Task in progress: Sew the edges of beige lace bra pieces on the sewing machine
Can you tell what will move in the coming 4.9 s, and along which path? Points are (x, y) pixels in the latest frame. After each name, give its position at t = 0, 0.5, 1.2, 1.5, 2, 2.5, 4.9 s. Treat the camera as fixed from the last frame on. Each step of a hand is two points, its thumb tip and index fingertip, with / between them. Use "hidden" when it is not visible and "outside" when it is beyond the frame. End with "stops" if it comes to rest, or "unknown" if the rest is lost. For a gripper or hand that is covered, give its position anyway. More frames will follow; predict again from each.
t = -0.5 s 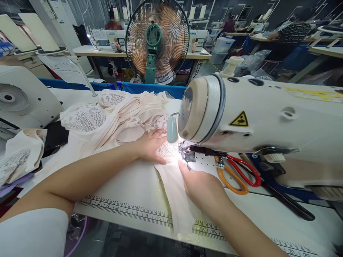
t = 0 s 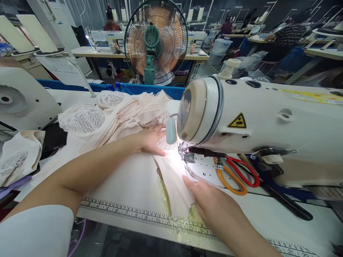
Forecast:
beige lace bra piece: (166, 145) (164, 144) (162, 138) (162, 134) (164, 128) (160, 133) (159, 112)
right hand: (204, 199)/(184, 178) (200, 202)/(186, 193) (193, 186)/(179, 168) (190, 185)/(179, 163) (193, 188)/(180, 160) (187, 188)/(181, 173) unknown

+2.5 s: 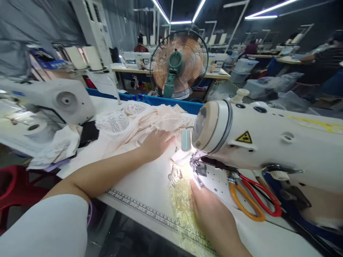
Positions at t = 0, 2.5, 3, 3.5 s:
beige lace bra piece: (177, 139) (178, 122) stops
beige lace bra piece: hidden hidden (157, 224) (155, 248)

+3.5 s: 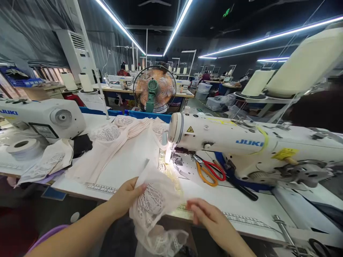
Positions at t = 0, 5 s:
beige lace bra piece: (153, 207) (162, 192)
left hand: (149, 184)/(152, 186) (175, 177)/(168, 174)

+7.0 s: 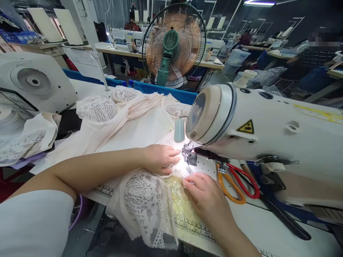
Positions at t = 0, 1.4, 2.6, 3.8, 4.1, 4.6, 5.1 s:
beige lace bra piece: (150, 182) (154, 167) (159, 173) (166, 168) (166, 167) (170, 157) (173, 150)
left hand: (171, 172)/(179, 162) (175, 156)/(177, 160) (167, 161)/(174, 160) (177, 153)/(178, 152) unknown
right hand: (190, 186)/(184, 188) (187, 185)/(180, 176) (177, 186)/(172, 188) (182, 178)/(179, 172) (185, 178)/(182, 178) (192, 183)/(182, 169) (191, 184)/(182, 171)

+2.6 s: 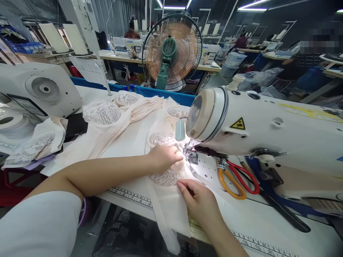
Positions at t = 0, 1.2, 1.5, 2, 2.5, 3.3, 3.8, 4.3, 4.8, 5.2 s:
beige lace bra piece: (162, 171) (169, 166) (170, 165) (173, 155) (176, 149) (174, 144) (176, 141) (177, 132) (175, 128) (176, 122)
left hand: (169, 160)/(176, 160) (179, 152)/(180, 152) unknown
right hand: (180, 183)/(175, 186) (184, 176)/(181, 171) (187, 176)/(184, 177) (194, 181)/(184, 168) (193, 181)/(184, 170) (200, 199)/(187, 192) (201, 195)/(186, 186) (193, 183)/(183, 171) (191, 180)/(182, 165) (188, 177)/(184, 162)

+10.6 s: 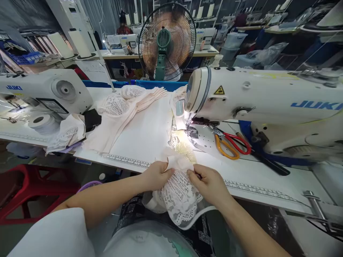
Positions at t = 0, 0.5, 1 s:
beige lace bra piece: (178, 189) (175, 207) (183, 195)
left hand: (175, 172)/(174, 181) (180, 195)/(181, 203) (179, 175)/(169, 184)
right hand: (188, 172)/(199, 181) (187, 196)/(199, 208) (196, 177)/(197, 184)

